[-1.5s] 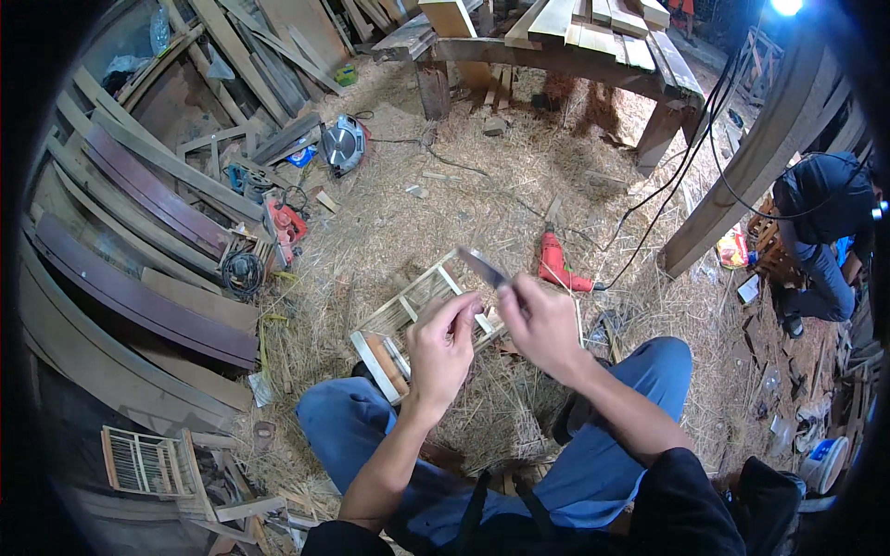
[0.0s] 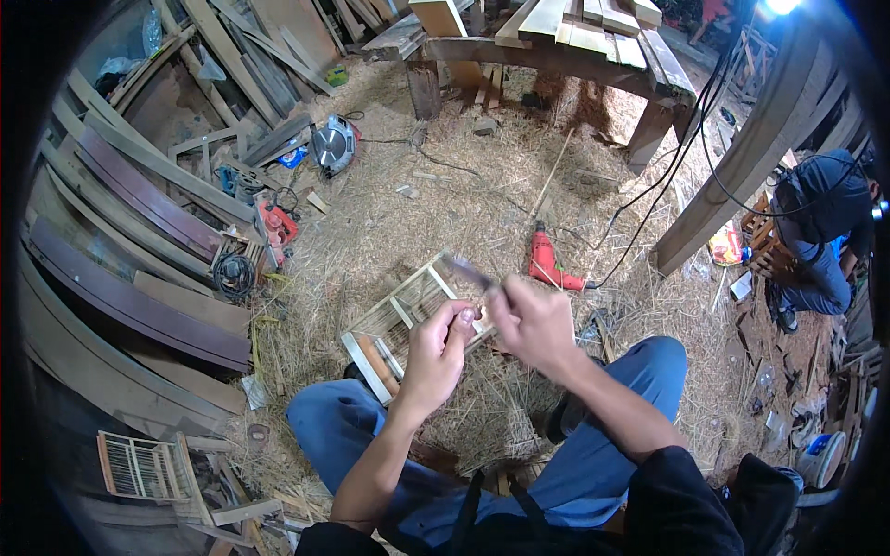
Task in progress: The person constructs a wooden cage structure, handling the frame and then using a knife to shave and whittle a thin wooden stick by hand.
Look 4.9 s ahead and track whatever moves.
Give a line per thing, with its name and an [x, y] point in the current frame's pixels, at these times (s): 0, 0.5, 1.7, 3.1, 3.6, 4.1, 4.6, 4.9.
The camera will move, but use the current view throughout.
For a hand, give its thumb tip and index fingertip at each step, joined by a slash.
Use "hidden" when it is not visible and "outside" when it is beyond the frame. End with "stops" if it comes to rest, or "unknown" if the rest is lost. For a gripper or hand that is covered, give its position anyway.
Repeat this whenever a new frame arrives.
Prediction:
dark-handled knife: [489, 285] [473, 303] [549, 232] [495, 276] [513, 260] [513, 263] [508, 267] [519, 256]
thin wooden stick: [531, 217] [526, 235] [526, 241] [523, 241] [525, 231] [529, 234] stops
left hand: [467, 313]/[474, 316] [465, 314]/[470, 318] [454, 311]/[457, 302] [457, 308]/[466, 306] stops
right hand: [498, 288]/[511, 294] [491, 299]/[506, 306] [540, 246]/[540, 256] [513, 267]/[515, 283] [519, 266]/[527, 282] stops

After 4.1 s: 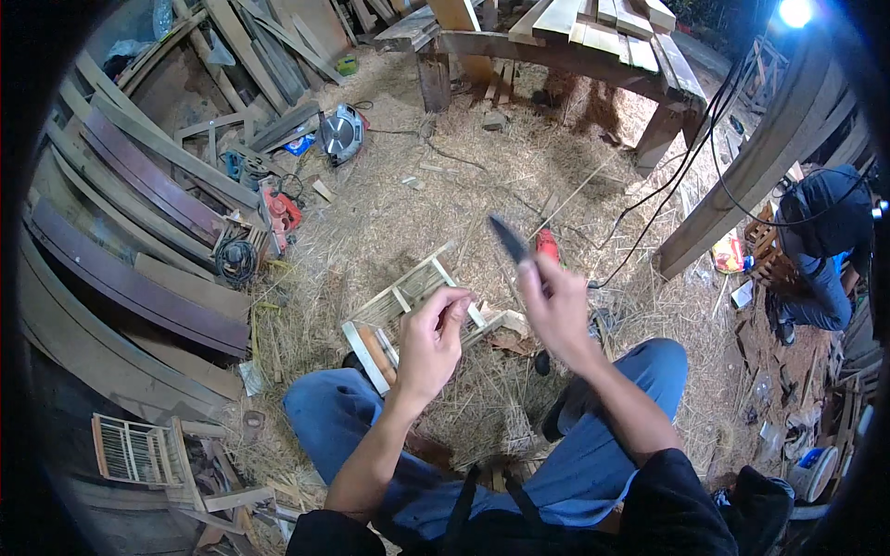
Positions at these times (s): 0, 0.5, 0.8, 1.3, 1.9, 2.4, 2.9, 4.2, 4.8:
dark-handled knife: [521, 257] [516, 261] [528, 250] [516, 261] [501, 274] [489, 292] [497, 293] [492, 299] [513, 281]
thin wooden stick: [540, 229] [539, 233] [539, 232] [540, 233] [540, 227] [538, 221] [547, 217] [539, 203] [539, 205]
left hand: [465, 302]/[468, 297] [468, 305]/[472, 299] [472, 304]/[475, 297] [475, 302]/[477, 296] [474, 303]/[479, 302] [476, 305]/[481, 305] [471, 305]/[486, 304] [477, 317]/[492, 315] [480, 334]/[494, 301]
right hand: [528, 262]/[536, 279] [525, 266]/[532, 279] [530, 261]/[537, 277] [525, 266]/[530, 280] [509, 280]/[515, 293] [491, 298]/[503, 304] [487, 306]/[502, 308] [502, 315]/[493, 281] [518, 295]/[504, 274]

